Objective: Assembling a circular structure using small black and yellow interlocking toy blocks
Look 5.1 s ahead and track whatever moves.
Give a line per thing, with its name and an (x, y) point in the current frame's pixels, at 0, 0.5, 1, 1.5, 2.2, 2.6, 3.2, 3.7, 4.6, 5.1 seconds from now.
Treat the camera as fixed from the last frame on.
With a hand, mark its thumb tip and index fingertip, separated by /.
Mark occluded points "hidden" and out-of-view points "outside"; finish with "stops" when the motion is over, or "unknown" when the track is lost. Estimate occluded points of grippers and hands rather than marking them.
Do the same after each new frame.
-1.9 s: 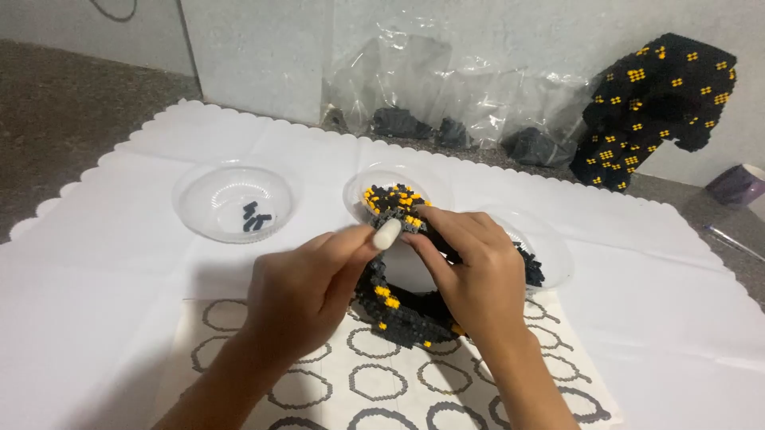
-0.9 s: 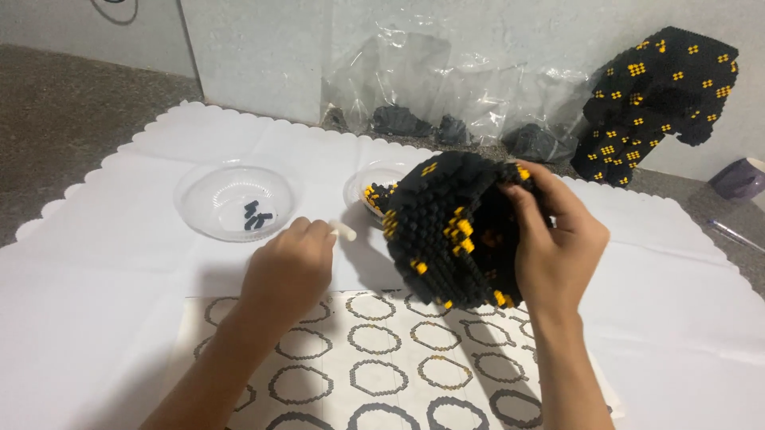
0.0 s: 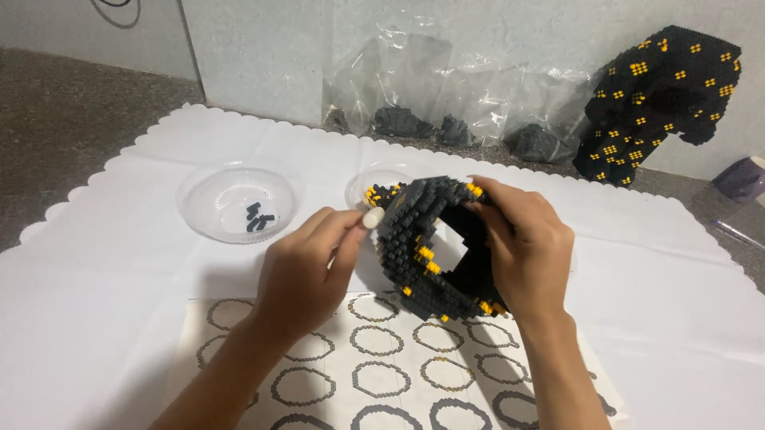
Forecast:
black and yellow ring-shaped block structure: (442, 248) (419, 278) (417, 275) (424, 272) (431, 302) (421, 301) (367, 245) (367, 248) (360, 236) (356, 238)
small white plastic mallet: (372, 219) (384, 229) (386, 228) (338, 255) stops
left hand: (359, 221)/(365, 223) (375, 245)/(382, 212) (370, 250)/(380, 216) (331, 248)/(328, 249) (423, 313)/(405, 228) (382, 263)/(390, 229) (317, 210)/(312, 183) (327, 211)/(320, 186) (307, 200)/(299, 176) (319, 202)/(304, 182)
right hand: (475, 202)/(479, 178) (433, 220)/(419, 205) (433, 220)/(419, 201) (449, 228)/(440, 207) (433, 246)/(422, 226) (523, 218)/(521, 219) (512, 264)/(504, 242) (512, 260)/(505, 241) (511, 210)/(513, 198) (493, 217)/(501, 199)

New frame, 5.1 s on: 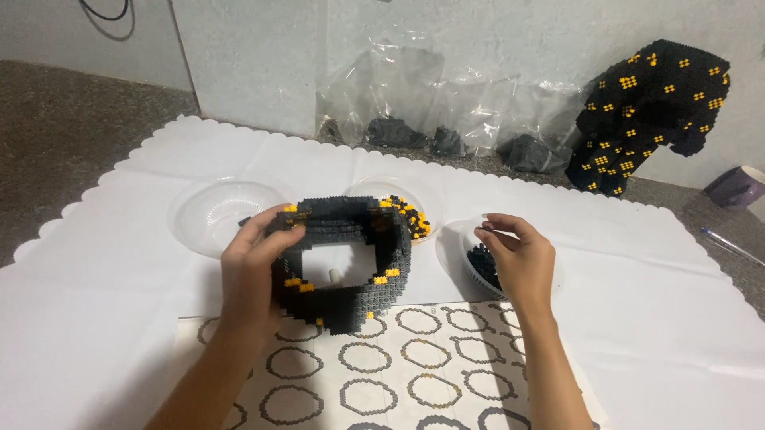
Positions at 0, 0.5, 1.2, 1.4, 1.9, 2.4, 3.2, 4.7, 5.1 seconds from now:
black and yellow ring-shaped block structure: (342, 263) (342, 268) (341, 269) (326, 246) (326, 246) (326, 246) (326, 246) (410, 330) (404, 352)
small black block: hidden hidden (418, 240) (384, 305) (399, 335) (399, 328) (426, 307) hidden hidden
left hand: (305, 229)/(292, 206) (309, 234)/(292, 209) (326, 243)/(312, 210) (380, 311)/(390, 287) (413, 329)/(410, 314) (403, 321)/(403, 308) (393, 317)/(387, 304) (376, 232)/(393, 240) (378, 249)/(398, 251)
right hand: (481, 235)/(489, 217) (403, 283)/(397, 264) (422, 249)/(430, 219) (382, 315)/(380, 261) (406, 330)/(394, 285) (406, 325)/(396, 278) (426, 319)/(414, 268) (449, 406)/(507, 346) (415, 304)/(407, 242)

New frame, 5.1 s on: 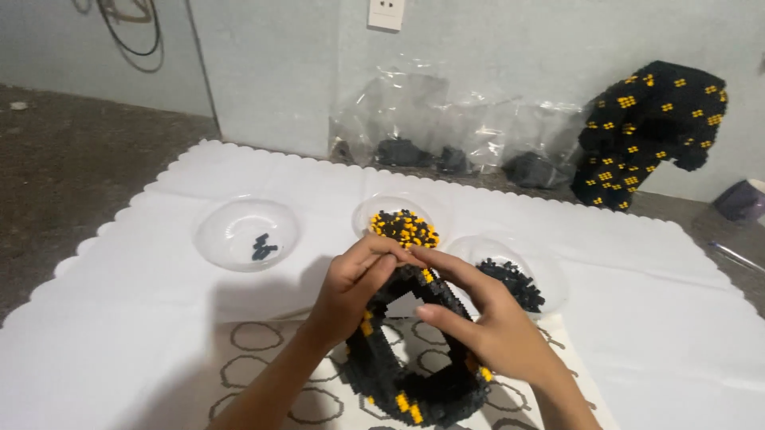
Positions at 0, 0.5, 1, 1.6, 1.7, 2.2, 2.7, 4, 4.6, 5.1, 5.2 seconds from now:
black and yellow ring-shaped block structure: (415, 346) (429, 342) (443, 336) (461, 329) (463, 328) (462, 347) (454, 339) (445, 322) (442, 319) stops
left hand: (390, 257)/(408, 258) (412, 269)/(425, 250) (422, 277)/(433, 269) (440, 285)/(443, 292) (442, 285)/(446, 291) (441, 286)/(443, 284) (336, 365)/(345, 351) (446, 291)/(434, 290) (440, 288)/(435, 289) (434, 291)/(435, 292) (432, 296)/(437, 296)
right hand: (424, 306)/(416, 251) (443, 287)/(428, 260) (465, 286)/(445, 264) (482, 286)/(460, 284) (481, 284)/(458, 281) (482, 278)/(454, 274) (463, 302)/(455, 272) (455, 308)/(432, 270) stops

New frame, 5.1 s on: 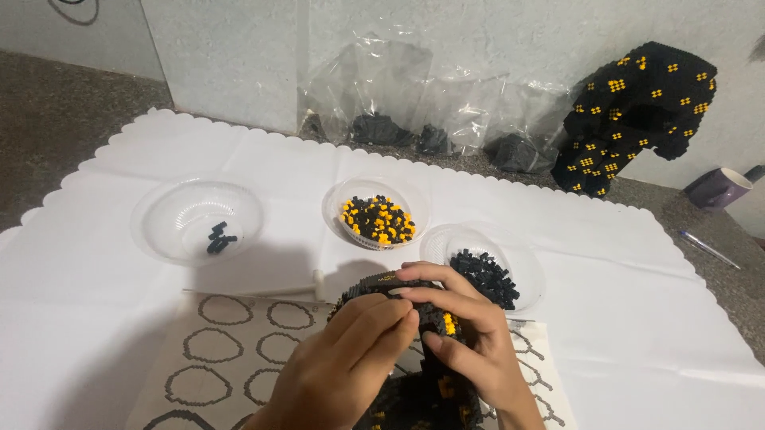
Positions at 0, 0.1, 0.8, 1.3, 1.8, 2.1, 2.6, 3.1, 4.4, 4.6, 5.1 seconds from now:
small white plastic mallet: (287, 290) (287, 290) (316, 267) (422, 322) (427, 315) (436, 328) (437, 327) (431, 321) (415, 301) (413, 304) (418, 308)
left hand: (407, 323)/(408, 323) (404, 328)/(410, 329) (279, 288)/(306, 262) (376, 356)/(406, 323) (381, 363)/(418, 314) (381, 355)/(414, 315) (409, 356)/(421, 347) (394, 324)/(404, 345) (385, 334)/(398, 296) (386, 334)/(391, 305) (368, 339)/(398, 302)
right hand: (425, 338)/(398, 295) (427, 336)/(401, 293) (434, 338)/(411, 307) (438, 339)/(412, 306) (441, 338)/(416, 299) (439, 339)/(410, 304) (441, 330)/(409, 301) (437, 334)/(410, 299) stops

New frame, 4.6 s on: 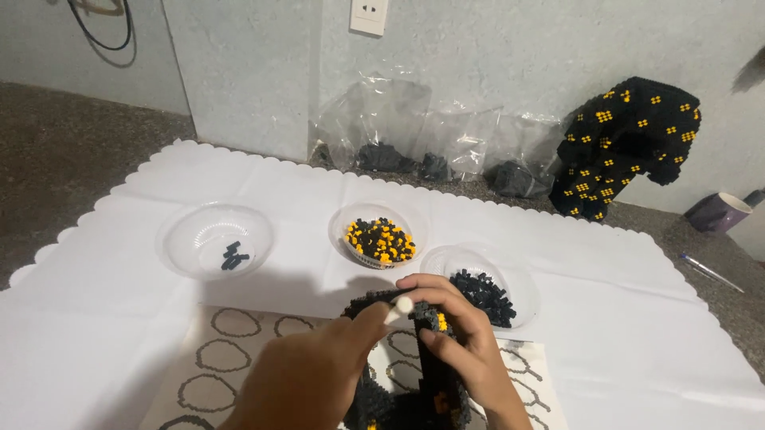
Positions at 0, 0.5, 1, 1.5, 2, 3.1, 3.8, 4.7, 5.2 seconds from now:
black and yellow ring-shaped block structure: (404, 365) (408, 368) (410, 366) (398, 370) (396, 360) stops
small white plastic mallet: (402, 307) (407, 312) (425, 306) (295, 306) hidden hidden hidden (264, 333) (264, 333)
left hand: (379, 336)/(384, 310) (364, 342)/(391, 307) (381, 343)/(406, 305) (281, 314)/(286, 312) (351, 287)/(380, 280) (352, 314)/(368, 277) (356, 313)/(372, 276) (288, 259)/(285, 247) (217, 279)/(236, 254)
right hand: (425, 333)/(404, 303) (423, 333)/(401, 305) (424, 334)/(403, 306) (423, 348)/(399, 318) (430, 324)/(414, 294) (429, 331)/(415, 301) (440, 327)/(431, 296) (435, 326)/(422, 293) (433, 326)/(420, 295)

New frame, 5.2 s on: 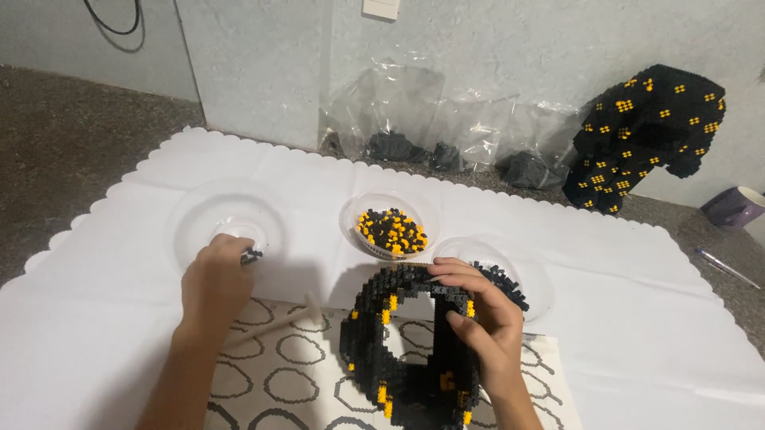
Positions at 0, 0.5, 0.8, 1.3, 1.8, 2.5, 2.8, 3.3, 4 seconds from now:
left hand: (231, 268)/(250, 243) (230, 272)/(253, 251) (232, 237)/(249, 223) (204, 249)/(253, 219) (230, 227)/(252, 221) (342, 181)/(344, 170) (237, 234)/(260, 241) (237, 236)/(256, 243) (407, 255)/(421, 244)

